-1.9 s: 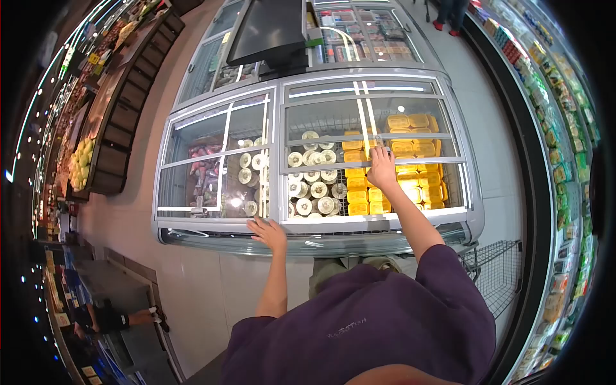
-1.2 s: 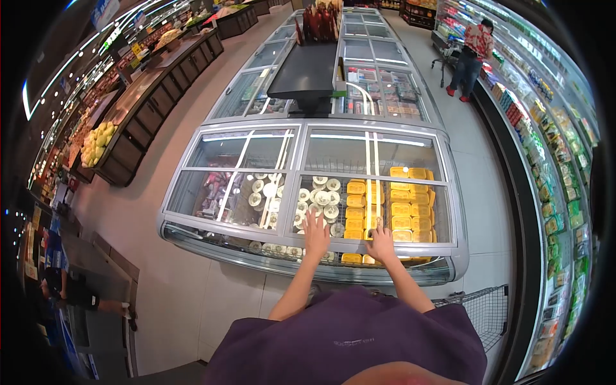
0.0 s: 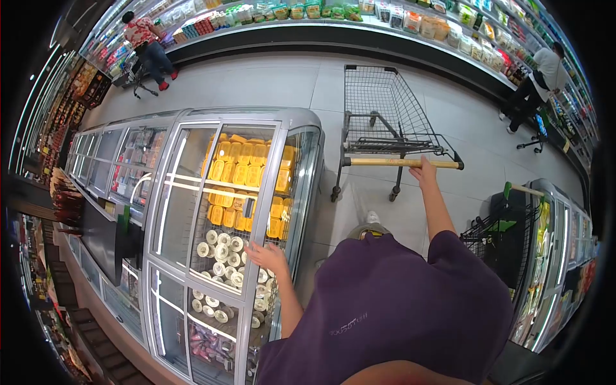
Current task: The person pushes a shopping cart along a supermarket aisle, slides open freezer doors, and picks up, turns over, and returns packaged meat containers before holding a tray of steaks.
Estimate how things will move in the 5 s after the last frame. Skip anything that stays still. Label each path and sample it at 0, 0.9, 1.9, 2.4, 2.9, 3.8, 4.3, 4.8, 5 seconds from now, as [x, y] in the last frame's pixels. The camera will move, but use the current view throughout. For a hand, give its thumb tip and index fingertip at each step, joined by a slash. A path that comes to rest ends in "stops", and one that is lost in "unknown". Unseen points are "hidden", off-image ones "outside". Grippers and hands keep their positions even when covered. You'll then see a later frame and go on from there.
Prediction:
wire shopping cart with yellow handle: [387, 120] [407, 101] [374, 66] [341, 59] [304, 59] [246, 69] [224, 74] [209, 80] [202, 80]
left hand: [268, 244]/[250, 242] [405, 146]/[399, 145] [399, 98]/[393, 100] [372, 86]/[369, 89] [331, 75]/[329, 75] [261, 77]/[260, 77] [238, 75]/[229, 74] [216, 83]/[208, 82] [206, 85]/[200, 84]
right hand: [421, 157]/[421, 163] [434, 134]/[441, 142] [415, 73]/[416, 77] [381, 55]/[385, 60] [341, 48]/[346, 51] [271, 52]/[278, 53] [242, 59]/[250, 60] [225, 68]/[231, 68] [211, 73]/[217, 74]

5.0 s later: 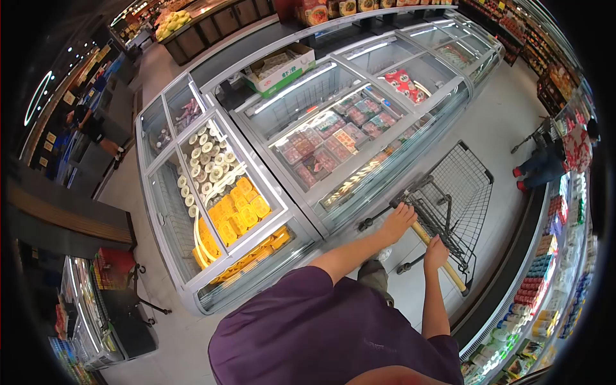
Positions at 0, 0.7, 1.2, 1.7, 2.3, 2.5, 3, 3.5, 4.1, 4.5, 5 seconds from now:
wire shopping cart with yellow handle: [449, 204] [477, 164] [477, 151] [470, 143] [460, 131] [462, 130] [462, 127] [454, 127] [453, 128] [456, 132] [474, 133]
sliding glass freezer door: [337, 136] [337, 136] [337, 136] [337, 136] [337, 118] [324, 113] [314, 125] stops
beef roll tray with black label: [321, 162] [321, 162] [321, 162] [321, 162] [321, 162] [321, 162] [321, 162] [338, 170] [338, 167] [342, 133] [373, 75]
left hand: [406, 224]/[414, 212] [437, 180]/[443, 161] [368, 149]/[360, 133] [364, 143]/[355, 134] [348, 128]/[338, 122] [331, 116]/[321, 113] [347, 156]/[344, 154] [338, 179]/[327, 174] [332, 182]/[329, 176] [338, 151]/[332, 145] [355, 89]/[355, 93]
right hand: [437, 236]/[436, 244] [464, 189]/[462, 200] [472, 169]/[471, 182] [472, 168]/[472, 180] [454, 141]/[453, 152] [446, 140]/[450, 151] [448, 137]/[449, 151] [449, 138]/[448, 153] [448, 138]/[446, 153] [448, 140]/[447, 148] [402, 96]/[396, 94]

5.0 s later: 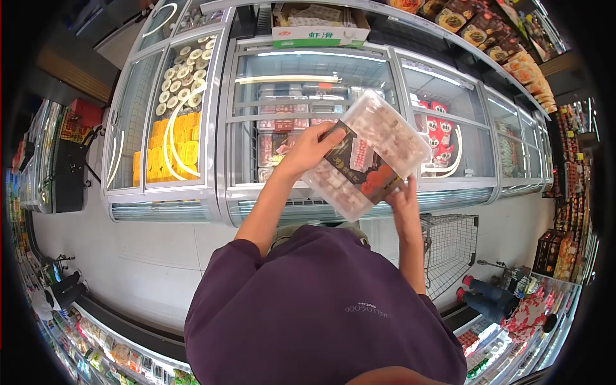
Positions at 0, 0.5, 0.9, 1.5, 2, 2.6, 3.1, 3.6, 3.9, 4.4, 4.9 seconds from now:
beef roll tray with black label: [364, 156] [442, 200] [452, 311] [437, 246] hidden [510, 339] [503, 347] [494, 378] [493, 372] [489, 379] [483, 373]
left hand: [343, 133]/[346, 133] [291, 115]/[314, 94] [319, 154]/[343, 136] [329, 173]/[346, 152] [422, 289]/[445, 236] [395, 218]/[404, 181] [374, 209]/[385, 175] [367, 214]/[382, 181] [365, 213]/[379, 178] [365, 216]/[377, 179] [356, 208]/[374, 177]
right hand: [397, 190]/[402, 169] [402, 185]/[398, 162] [404, 221]/[413, 180] [417, 237]/[471, 243] [412, 219]/[435, 205] [444, 247]/[438, 215] [442, 269]/[440, 224] [449, 279]/[452, 241] [449, 278]/[454, 238] [446, 282]/[452, 240] [447, 277]/[445, 238]

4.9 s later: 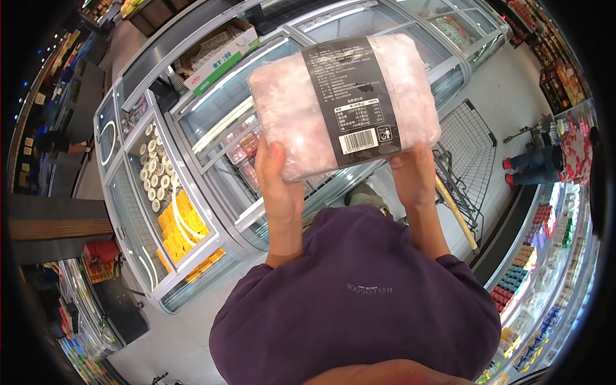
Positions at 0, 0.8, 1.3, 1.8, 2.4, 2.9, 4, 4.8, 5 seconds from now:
beef roll tray with black label: [345, 106] [353, 108] [353, 109] [350, 111] [345, 116] [309, 121] [308, 102] [259, 163] [268, 175]
left hand: [269, 145]/[282, 117] [272, 137]/[283, 115] [273, 139]/[282, 119] [276, 143]/[282, 120] [274, 155]/[282, 122] [263, 157]/[264, 128] [290, 134]/[288, 129] [248, 169]/[241, 170] [254, 181]/[248, 181]
right hand: [426, 144]/[398, 115] [419, 134]/[389, 112] [419, 134]/[388, 112] [423, 140]/[394, 115] [430, 166]/[411, 123] [392, 157]/[405, 110] [337, 115]/[329, 106] [340, 121]/[339, 114] [339, 124]/[336, 120]

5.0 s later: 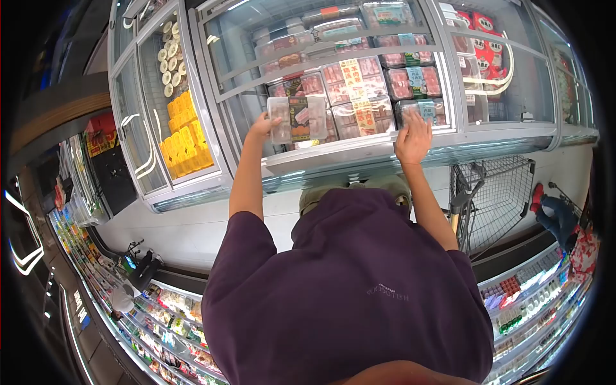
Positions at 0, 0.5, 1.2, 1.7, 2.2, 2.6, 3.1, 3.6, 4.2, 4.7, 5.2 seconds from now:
beef roll tray with black label: [298, 118] [306, 136] [299, 131] [299, 131] [299, 131] [299, 131] hidden hidden hidden hidden hidden
lamb roll tray with cream and orange label: [353, 80] [353, 80] [353, 80] [358, 78] [366, 78] [331, 142] outside outside [528, 298] [543, 294] [524, 336]
left hand: [280, 120]/[274, 113] [282, 151]/[278, 151] [310, 126]/[314, 111] [343, 90]/[339, 89] [347, 87]/[347, 83] [300, 158]/[301, 139] [191, 257]/[226, 217] [246, 351]/[296, 314] unknown
right hand: [408, 126]/[407, 117] [406, 126]/[404, 119] [406, 126]/[404, 119] [407, 127]/[406, 122] [407, 129]/[407, 126] [413, 119]/[407, 115] [426, 308]/[451, 237] [495, 356]/[532, 316] [550, 292]/[567, 242] [556, 259]/[568, 216] [547, 260]/[560, 213]

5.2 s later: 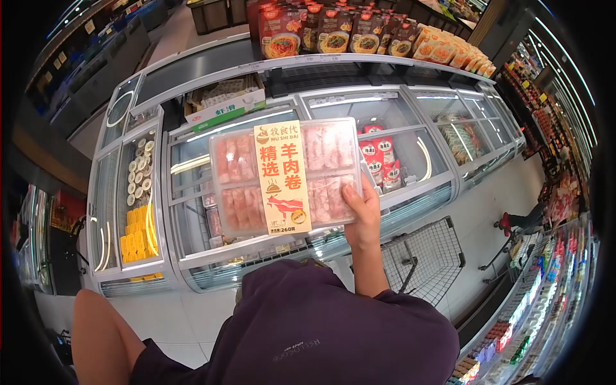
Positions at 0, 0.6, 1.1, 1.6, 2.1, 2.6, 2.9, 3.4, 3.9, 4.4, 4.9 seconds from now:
lamb roll tray with cream and orange label: [286, 178] [277, 174] [225, 197] [241, 219] [259, 216] [254, 229] [251, 234] [251, 240] [250, 243] [249, 240] [245, 233]
left hand: outside [116, 363]/[71, 311] [238, 231]/[214, 214] [255, 249]/[264, 235] [220, 273]/[177, 236] [207, 280]/[203, 246] [203, 281]/[200, 249] [205, 291]/[196, 254] [206, 291]/[198, 256] [207, 285]/[199, 255] [214, 264]/[228, 244]
right hand: [347, 187]/[342, 165] [349, 194]/[338, 172] [287, 207]/[283, 187] [309, 231]/[283, 202] [344, 220]/[313, 194] [345, 227]/[311, 205] [342, 227]/[309, 211] [342, 236]/[307, 212] [338, 239]/[310, 211] [335, 235]/[307, 210] [316, 232]/[293, 211]

